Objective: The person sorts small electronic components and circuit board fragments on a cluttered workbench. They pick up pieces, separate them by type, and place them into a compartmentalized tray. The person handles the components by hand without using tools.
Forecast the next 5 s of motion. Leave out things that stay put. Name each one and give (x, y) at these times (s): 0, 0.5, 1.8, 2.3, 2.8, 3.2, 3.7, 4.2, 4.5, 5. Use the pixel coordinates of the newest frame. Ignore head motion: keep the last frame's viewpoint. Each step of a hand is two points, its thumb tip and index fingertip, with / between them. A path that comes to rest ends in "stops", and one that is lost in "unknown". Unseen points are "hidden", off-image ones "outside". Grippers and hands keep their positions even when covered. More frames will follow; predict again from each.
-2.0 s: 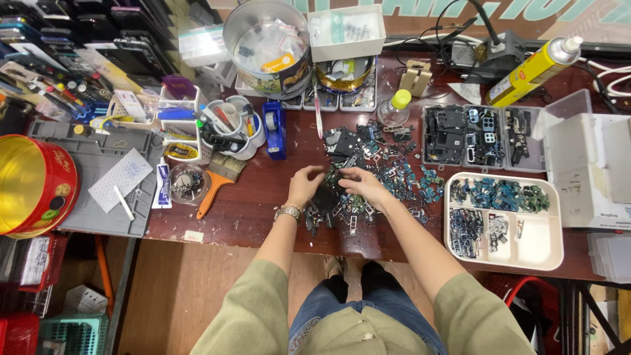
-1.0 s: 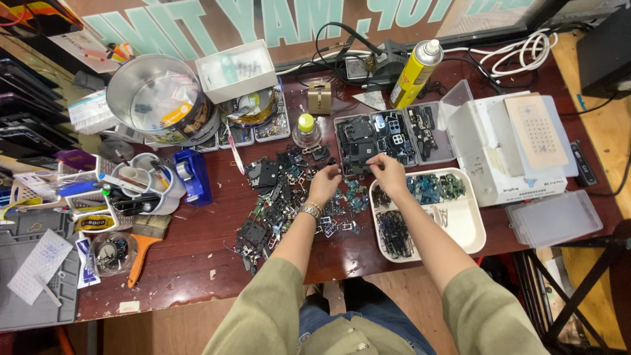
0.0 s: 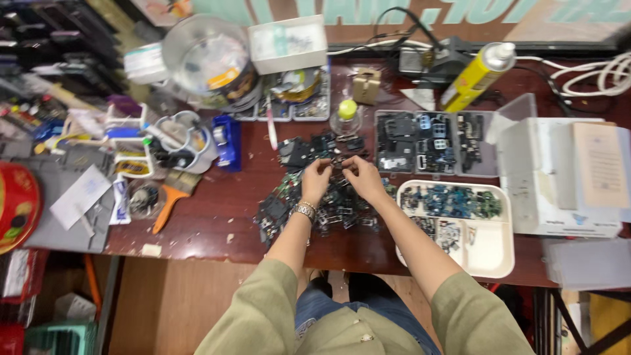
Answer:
flat black phone cover plate: (273, 208) (266, 205) (369, 163) (397, 148) stops
narrow black phone speaker module: hidden hidden hidden hidden hidden hidden (304, 173) (331, 167) (332, 166) (363, 158)
left hand: (330, 166)/(329, 162) (275, 212)/(262, 195) (352, 164)/(355, 157) (383, 165)/(382, 148) (379, 161)/(372, 147) (301, 158)/(300, 152) (293, 178)/(292, 175) (301, 177)/(296, 170) (302, 170)/(300, 165) (355, 161)/(355, 158)
right hand: (344, 171)/(346, 164) (306, 196)/(306, 187) (381, 166)/(380, 161) (407, 155)/(411, 143) (405, 150)/(415, 137) (335, 165)/(335, 159) (308, 180)/(319, 170) (328, 174)/(326, 172) (331, 172)/(330, 172) (363, 165)/(363, 165)

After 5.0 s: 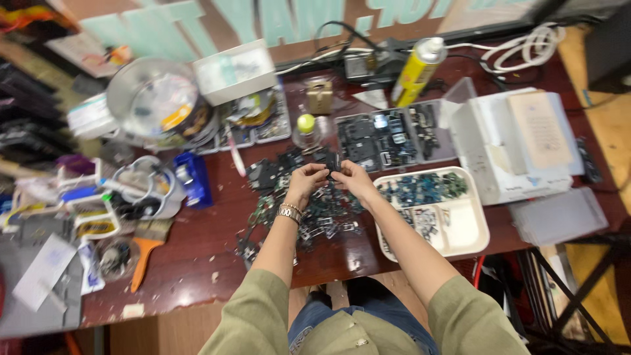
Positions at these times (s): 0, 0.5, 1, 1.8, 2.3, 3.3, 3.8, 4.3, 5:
narrow black phone speaker module: (332, 167) (408, 149) (426, 145) (436, 136) (438, 141) hidden hidden hidden hidden
large black motherboard cover: (263, 175) (263, 175) (263, 175) (263, 175) (263, 175) (265, 169) (271, 170) (299, 163) (367, 169)
left hand: (326, 171)/(326, 168) (395, 155)/(398, 150) (416, 151)/(415, 147) (429, 141)/(424, 137) (431, 147)/(424, 142) (271, 174)/(262, 170) (272, 179)/(259, 170) (286, 169)/(289, 166) (363, 165)/(363, 162)
right hand: (334, 173)/(334, 173) (413, 157)/(409, 153) (428, 149)/(428, 144) (442, 131)/(436, 137) (444, 133)/(446, 140) (301, 164)/(299, 156) (289, 167)/(283, 152) (320, 159)/(319, 150) (409, 159)/(410, 154)

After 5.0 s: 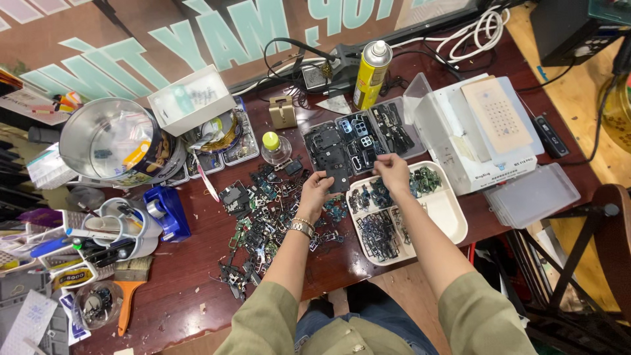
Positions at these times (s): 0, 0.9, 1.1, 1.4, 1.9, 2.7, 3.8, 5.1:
large black motherboard cover: (337, 179) (323, 138) stops
small black phone cover plate: hidden hidden hidden hidden (241, 195) (291, 191) (331, 159) (329, 154)
left hand: (331, 178)/(331, 174) (321, 156)/(314, 146) (321, 155)/(314, 145) (288, 172)/(285, 167) (235, 205)/(229, 192) (280, 200)/(281, 197) (323, 176)/(315, 172) (311, 178)/(314, 170)
right hand: (377, 163)/(378, 157) (335, 141)/(337, 130) (332, 139)/(330, 127) (296, 163)/(294, 159) (280, 197)/(280, 192) (301, 189)/(299, 181) (348, 160)/(349, 158) (321, 180)/(326, 178)

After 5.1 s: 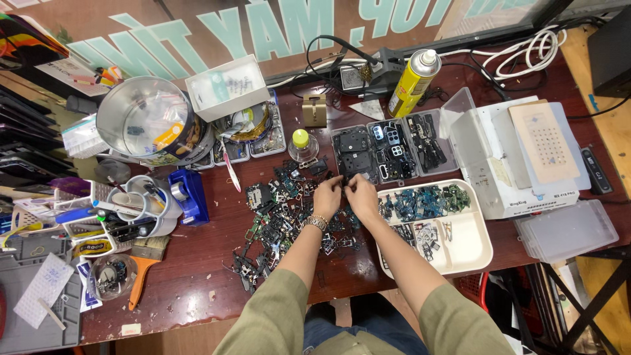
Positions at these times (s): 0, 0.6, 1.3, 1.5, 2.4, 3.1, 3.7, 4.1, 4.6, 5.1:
black cover plate with camera cutout: hidden hidden (273, 199) (275, 198) (318, 177) (362, 143) (352, 143) stops
black and silver plate with black film: hidden hidden (260, 194) (254, 188) (288, 173) (334, 168) (354, 165) (354, 175) stops
left hand: (337, 183)/(340, 176) (324, 191)/(329, 183) (256, 201)/(255, 188) (242, 193)/(246, 188) (277, 182)/(285, 180) (332, 174)/(334, 169) (341, 172)/(336, 166) (335, 174)/(332, 171) (272, 202)/(265, 196) (260, 205)/(258, 204)
right hand: (346, 187)/(352, 185) (334, 173)/(338, 167) (283, 200)/(284, 198) (279, 199)/(279, 194) (329, 181)/(326, 175) (376, 147)/(382, 138) (366, 170)/(371, 161) (365, 170)/(375, 160) (305, 200)/(307, 192) (290, 210)/(292, 203)

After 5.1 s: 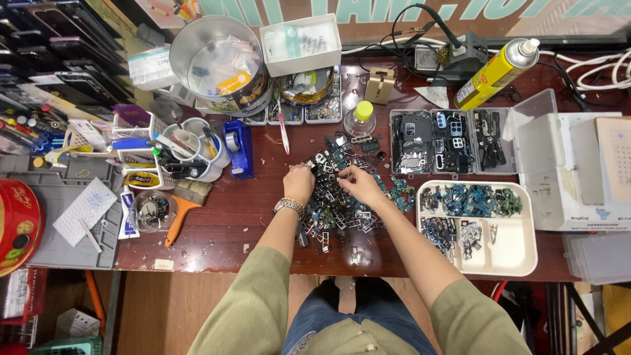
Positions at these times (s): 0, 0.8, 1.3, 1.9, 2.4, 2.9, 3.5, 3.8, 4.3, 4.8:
black plate with silver contacts: (323, 172) (384, 157) (421, 132) (418, 130) (418, 130) (418, 130) (418, 130) (418, 130) hidden hidden
small black camera bracket: hidden hidden hidden hidden (317, 198) (308, 187) (366, 172) (414, 167) (451, 127) (465, 114)
left hand: (309, 171)/(306, 171) (371, 157)/(369, 157) (403, 145)/(396, 136) (330, 169)/(328, 168) (322, 212)/(309, 190) (305, 192)/(306, 181) (368, 176)/(369, 165) (406, 177)/(403, 161) (446, 126)/(447, 118) (455, 109)/(455, 104)
right hand: (340, 182)/(341, 176) (396, 159)/(397, 153) (432, 140)/(438, 129) (356, 171)/(354, 165) (323, 197)/(329, 186) (327, 186)/(323, 187) (377, 185)/(378, 184) (423, 173)/(424, 174) (473, 134)/(475, 134) (473, 129)/(477, 119)

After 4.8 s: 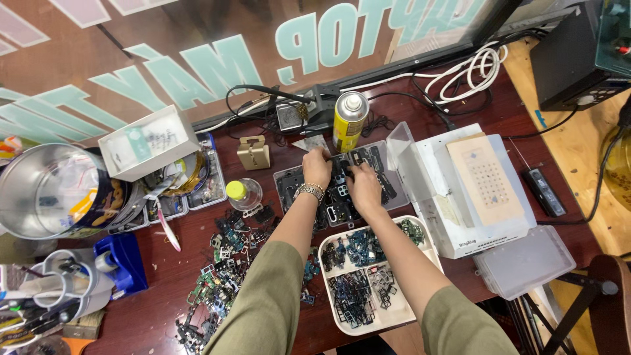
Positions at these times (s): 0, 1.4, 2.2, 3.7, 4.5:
small black phone component: hidden (259, 214) (250, 221) (353, 181) hidden
left hand: (328, 162)/(327, 156) (216, 243)/(213, 238) (221, 232)/(218, 223) (333, 181)/(331, 176) (277, 225)/(274, 221)
right hand: (348, 180)/(349, 168) (256, 241)/(256, 231) (246, 229)/(248, 223) (360, 188)/(359, 178) (300, 227)/(299, 219)

